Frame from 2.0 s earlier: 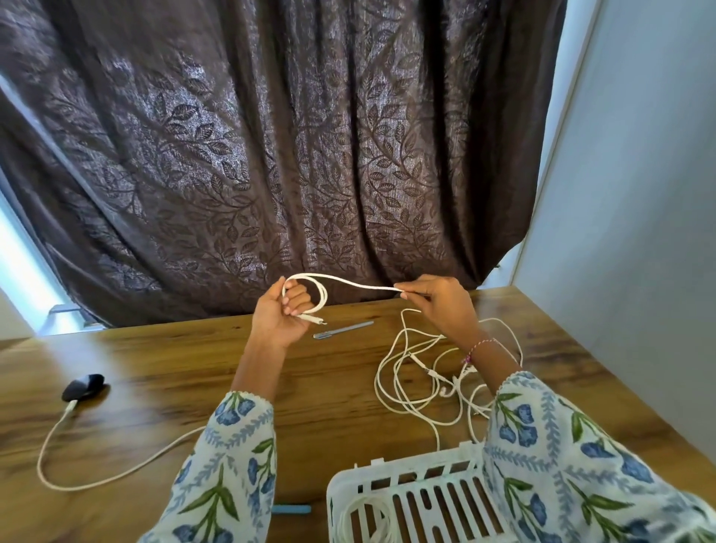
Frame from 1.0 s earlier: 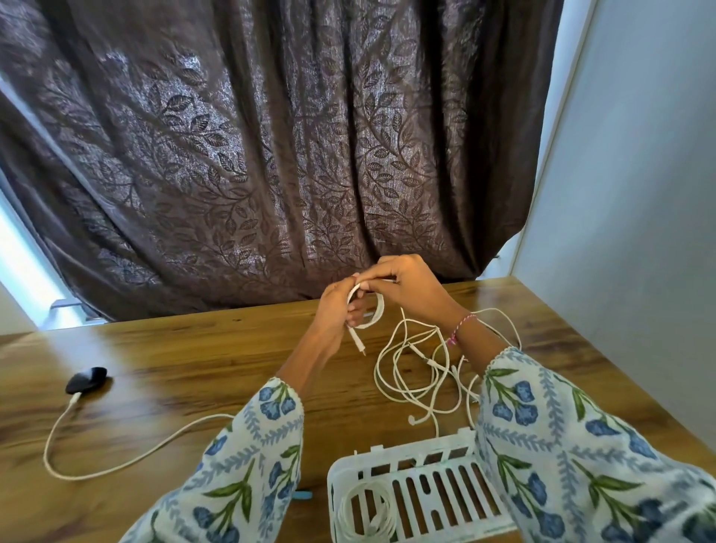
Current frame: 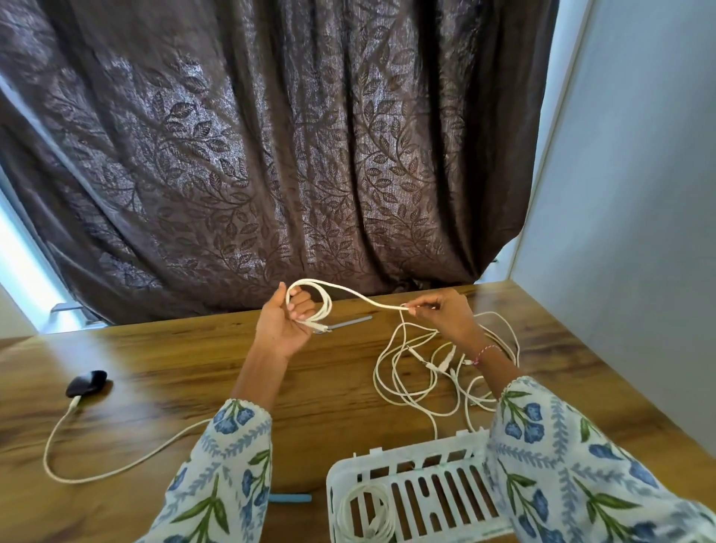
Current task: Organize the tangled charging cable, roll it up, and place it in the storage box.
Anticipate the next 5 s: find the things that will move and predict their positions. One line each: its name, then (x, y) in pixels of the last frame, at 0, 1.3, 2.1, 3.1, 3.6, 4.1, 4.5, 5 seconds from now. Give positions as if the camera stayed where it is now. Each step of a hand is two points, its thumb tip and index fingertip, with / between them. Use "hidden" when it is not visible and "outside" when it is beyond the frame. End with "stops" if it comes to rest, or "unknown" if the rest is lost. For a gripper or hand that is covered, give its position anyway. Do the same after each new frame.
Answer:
white charging cable: (322, 296) (376, 337) (381, 326) (370, 319) (377, 319) (377, 333) (378, 327) (388, 327)
left hand: (288, 280)/(293, 294) (368, 307)/(364, 326) (373, 294)/(373, 313) (346, 295)/(352, 309) (361, 294)/(368, 311) (365, 332)/(369, 327) (366, 323)/(365, 317) (366, 345)/(378, 340)
right hand: (410, 310)/(405, 306) (388, 312)/(379, 314) (378, 309)/(374, 300) (393, 317)/(389, 312) (390, 321)/(389, 316) (384, 327)/(374, 324) (389, 328)/(383, 327) (397, 329)/(392, 330)

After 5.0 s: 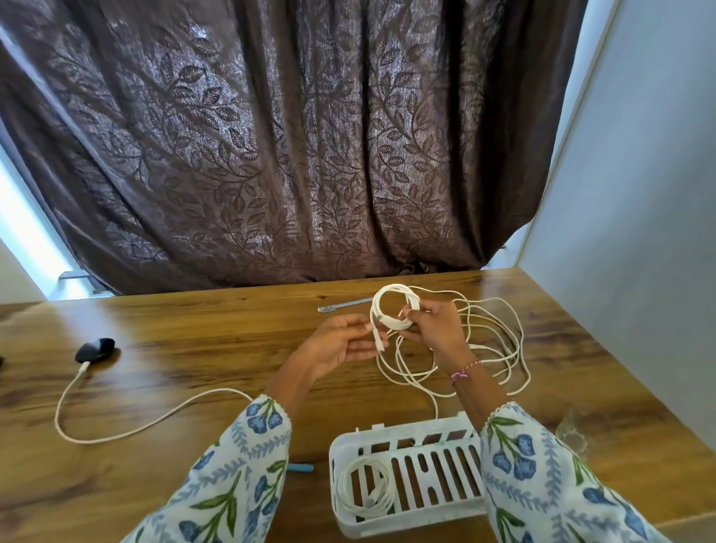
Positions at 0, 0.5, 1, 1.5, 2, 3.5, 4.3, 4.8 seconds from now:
white charging cable: (395, 308) (383, 316) (379, 313) (376, 315) (384, 318) (425, 442) (424, 467) (424, 467)
left hand: (373, 325)/(384, 320) (374, 321)/(376, 313) (361, 313)/(371, 306) (371, 322)/(371, 316) (378, 326)/(377, 320) (402, 438)/(404, 438) (405, 411)/(405, 414) (409, 372)/(407, 370)
right hand: (403, 310)/(399, 311) (390, 321)/(385, 321) (386, 317)/(384, 318) (386, 316)/(386, 320) (393, 322)/(392, 322) (446, 430)/(445, 426) (447, 423)/(438, 427) (431, 379)/(430, 379)

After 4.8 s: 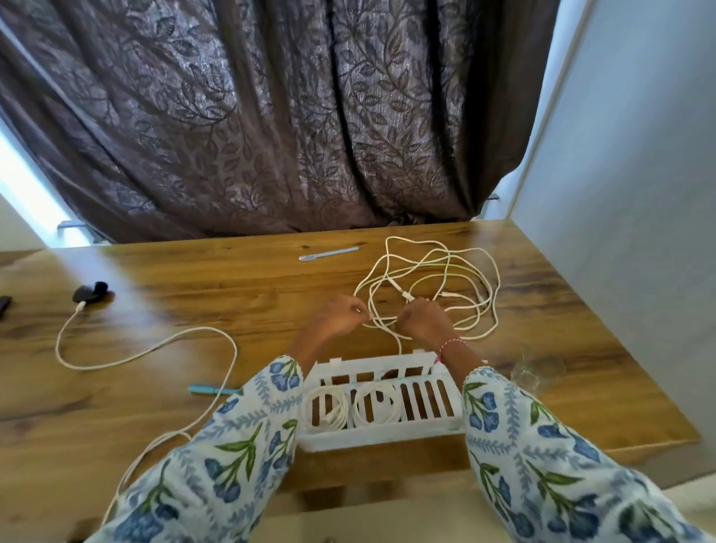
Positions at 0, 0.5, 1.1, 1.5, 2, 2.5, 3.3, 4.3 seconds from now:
white charging cable: (439, 284) (415, 274) (416, 198) (456, 192) (467, 180) (452, 175) (407, 209) (373, 214)
left hand: (371, 315)/(372, 313) (361, 288)/(372, 267) (410, 236)/(407, 204) (431, 180)/(427, 196) (439, 188)/(442, 177) (399, 231)/(402, 243) (367, 229)/(369, 245) (362, 214)/(360, 235)
right hand: (395, 322)/(396, 322) (378, 288)/(382, 292) (456, 177)/(447, 174) (425, 234)/(430, 216) (440, 191)/(429, 186) (473, 162)/(467, 162) (437, 193)/(424, 193) (389, 213)/(384, 221)

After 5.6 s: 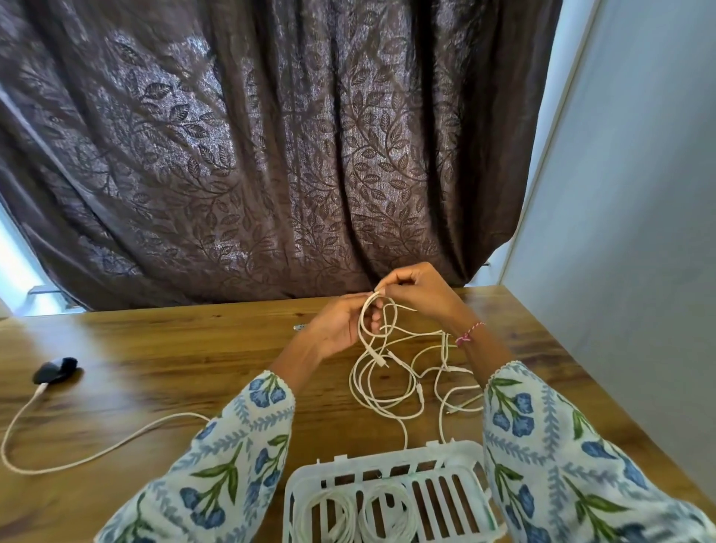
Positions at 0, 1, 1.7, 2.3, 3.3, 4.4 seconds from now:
white charging cable: (376, 316) (379, 319) (325, 289) (363, 316) (311, 287) (344, 309)
left hand: (376, 299)/(384, 308) (367, 293)/(365, 307) (297, 272)/(304, 282) (355, 292)/(358, 304) (295, 270)/(297, 282) (330, 283)/(329, 302)
right hand: (380, 293)/(374, 293) (380, 297)/(375, 293) (386, 310)/(379, 304) (360, 295)/(357, 293) (388, 296)/(385, 278) (379, 294)/(374, 282)

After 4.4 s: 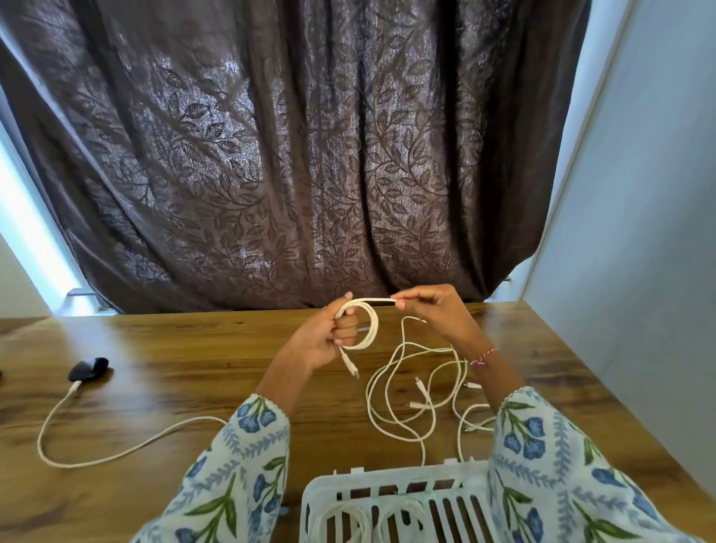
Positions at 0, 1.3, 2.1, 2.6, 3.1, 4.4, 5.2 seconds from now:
white charging cable: (364, 320) (370, 345) (381, 345) (381, 344) (373, 340) (376, 338) (379, 345)
left hand: (351, 295)/(349, 313) (372, 313)/(370, 336) (375, 318)/(377, 337) (373, 317)/(372, 336) (364, 310)/(364, 331) (372, 331)/(377, 330) (372, 334)/(379, 334)
right hand: (399, 307)/(394, 294) (382, 324)/(381, 322) (392, 333)/(388, 329) (381, 344)/(375, 328) (387, 328)/(379, 329) (384, 336)/(380, 330) (386, 345)/(381, 339)

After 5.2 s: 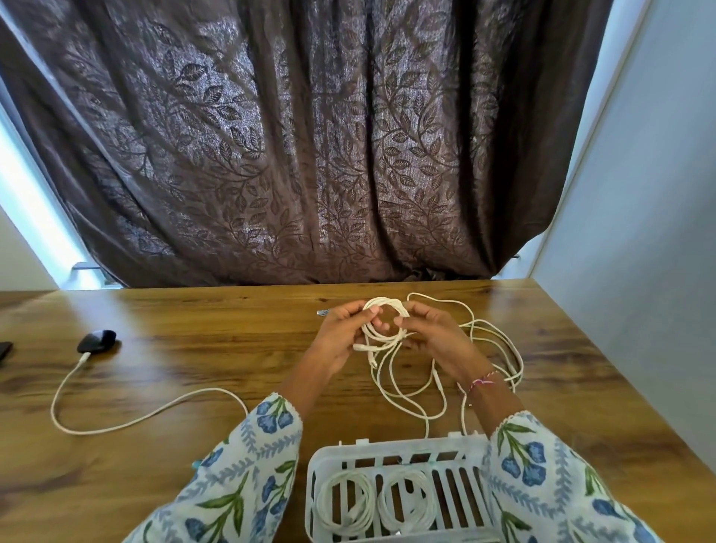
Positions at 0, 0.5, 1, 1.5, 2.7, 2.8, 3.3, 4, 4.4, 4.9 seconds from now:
left hand: (378, 310)/(385, 309) (377, 305)/(384, 308) (373, 310)/(379, 311) (381, 312)/(381, 310) (371, 304)/(381, 303) (373, 308)/(384, 307) (372, 309)/(379, 308) (383, 313)/(393, 309) (380, 324)/(387, 316) (366, 324)/(374, 323)
right hand: (393, 320)/(387, 314) (397, 335)/(396, 334) (404, 337)/(393, 344) (394, 319)/(400, 321) (392, 309)/(382, 300) (391, 311)/(379, 304) (416, 328)/(407, 316) (405, 323)/(412, 324) (399, 327)/(408, 313) (397, 322)/(402, 314)

